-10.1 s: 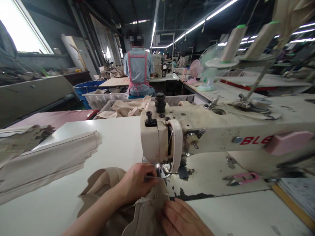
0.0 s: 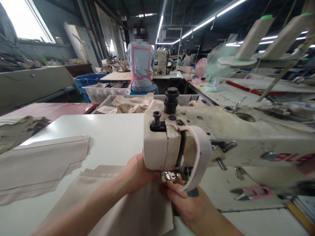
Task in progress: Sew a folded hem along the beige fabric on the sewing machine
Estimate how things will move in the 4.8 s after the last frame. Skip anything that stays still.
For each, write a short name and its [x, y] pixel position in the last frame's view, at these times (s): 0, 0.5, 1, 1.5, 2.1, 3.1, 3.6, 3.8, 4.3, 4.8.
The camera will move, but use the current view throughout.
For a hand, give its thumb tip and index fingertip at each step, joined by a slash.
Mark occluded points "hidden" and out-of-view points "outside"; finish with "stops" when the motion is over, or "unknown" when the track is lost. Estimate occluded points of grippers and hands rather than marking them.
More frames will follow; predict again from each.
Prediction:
beige fabric piece: [121, 205] [107, 210] [104, 213] [109, 213] [111, 212] [107, 208] [113, 178] [113, 171] [139, 232] [126, 221]
right hand: [169, 192]/[158, 191] [170, 218]/[169, 193] [166, 220]/[166, 191] [159, 231]/outside outside [173, 235]/[159, 228] [169, 208]/[159, 191] [168, 209]/[159, 188] outside [170, 212]/[163, 205]

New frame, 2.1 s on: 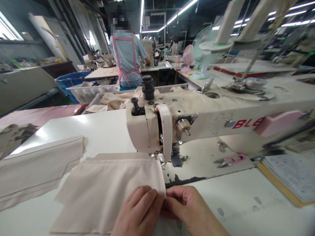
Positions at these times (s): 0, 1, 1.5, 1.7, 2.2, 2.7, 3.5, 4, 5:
beige fabric piece: [112, 193] [108, 191] [111, 167] [110, 161] [139, 204] [127, 198] [126, 196] [127, 194] [129, 188]
left hand: [161, 210]/[166, 200] [148, 173]/[155, 168] unknown
right hand: [159, 203]/[158, 211] [166, 199]/[155, 198] [162, 182]/[154, 171] [162, 184]/[154, 169] [173, 216]/[160, 201] [162, 184]/[157, 181] [162, 181]/[153, 179] [162, 176]/[157, 180] [159, 178]/[161, 185]

